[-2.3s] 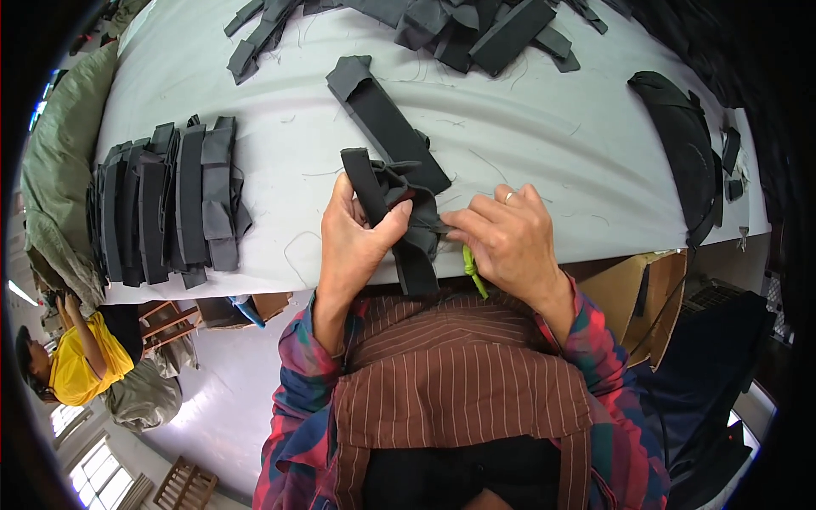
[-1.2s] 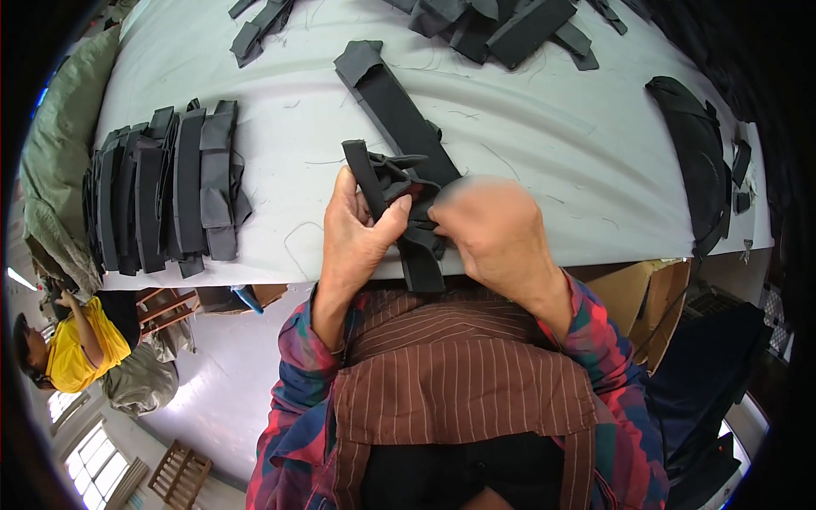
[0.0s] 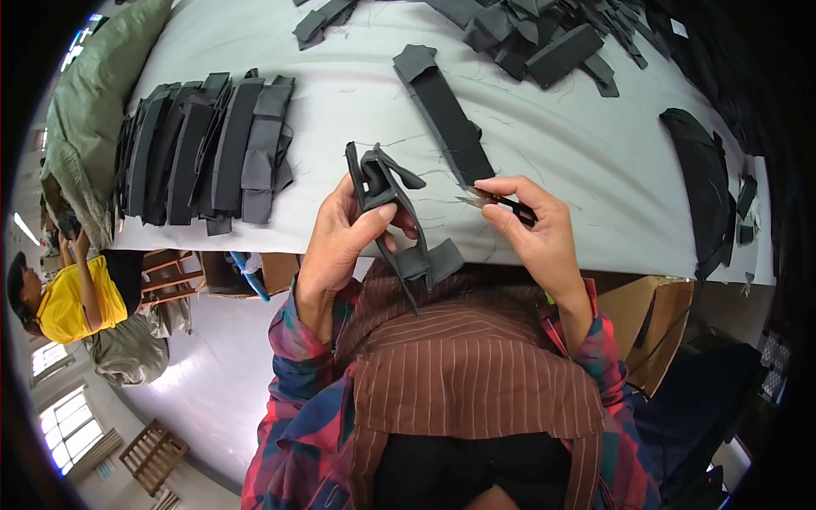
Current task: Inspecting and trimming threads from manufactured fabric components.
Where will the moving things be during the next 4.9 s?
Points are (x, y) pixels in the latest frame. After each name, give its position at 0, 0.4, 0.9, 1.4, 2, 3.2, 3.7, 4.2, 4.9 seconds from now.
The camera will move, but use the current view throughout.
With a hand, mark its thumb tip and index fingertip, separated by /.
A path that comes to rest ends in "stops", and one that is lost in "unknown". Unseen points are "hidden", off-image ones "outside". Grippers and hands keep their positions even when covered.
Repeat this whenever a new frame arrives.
dark gray padded fabric strap: (393, 219) (372, 229) (331, 200) (134, 168) hidden hidden hidden hidden hidden
dark gray padded fabric strap: (444, 115) (444, 115) (444, 115) (433, 113) (440, 149) (447, 209) (434, 198) stops
black thread snips with green cord: (500, 201) (467, 231) (486, 200) (467, 176) (499, 213) (490, 183) (464, 238) (453, 245) (450, 244)
left hand: (390, 205)/(394, 182) (353, 205)/(373, 191) (334, 189)/(319, 162) (161, 137)/(137, 136) (423, 159)/(462, 147) (413, 204)/(457, 225) (403, 201)/(438, 203) stops
right hand: (487, 211)/(485, 191) (451, 245)/(444, 215) (464, 211)/(463, 175) (469, 184)/(455, 148) (466, 224)/(462, 215) (488, 189)/(487, 172) (459, 246)/(459, 228) (454, 251)/(456, 239) (457, 248)/(457, 237)

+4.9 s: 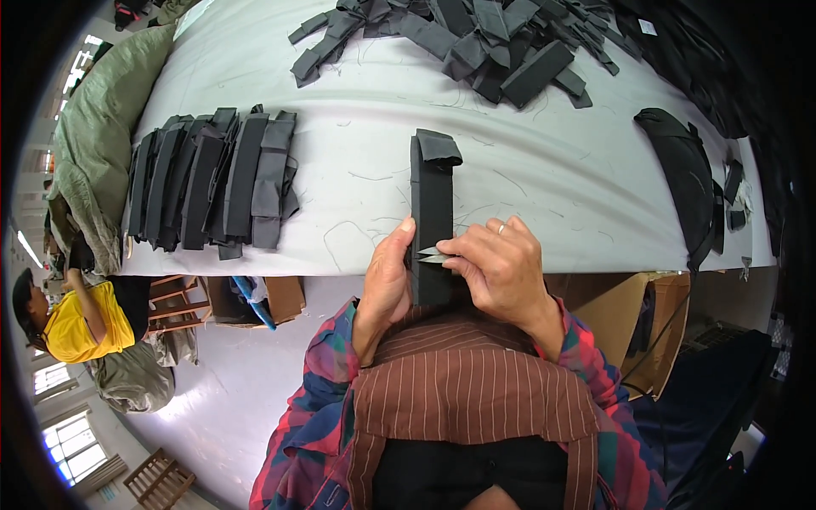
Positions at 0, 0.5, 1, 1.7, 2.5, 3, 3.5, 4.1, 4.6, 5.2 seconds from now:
dark gray padded fabric strap: (433, 217) (435, 214) (414, 215) (427, 236) (438, 225) (555, 102) (414, 192) (387, 193) (396, 198) (406, 205)
black thread snips with green cord: (444, 256) (439, 254) (474, 243) (497, 190) (495, 183) (663, 170) (513, 219) (476, 211) (480, 213) (472, 247)
left hand: (405, 220)/(438, 221) (405, 220)/(439, 222) (385, 214)/(423, 219) (394, 224)/(430, 245) (406, 281)/(419, 272) (486, 298)/(509, 265) (450, 236)/(447, 177) (412, 241)/(417, 199) (421, 246)/(424, 217) (431, 239)/(427, 214)
right hand: (451, 260)/(449, 249) (444, 261)/(447, 250) (472, 251)/(469, 235) (478, 208)/(493, 161) (469, 187)/(468, 155) (643, 154)/(642, 143) (484, 220)/(486, 216) (459, 226)/(461, 200) (463, 227)/(466, 206) (468, 255)/(433, 241)

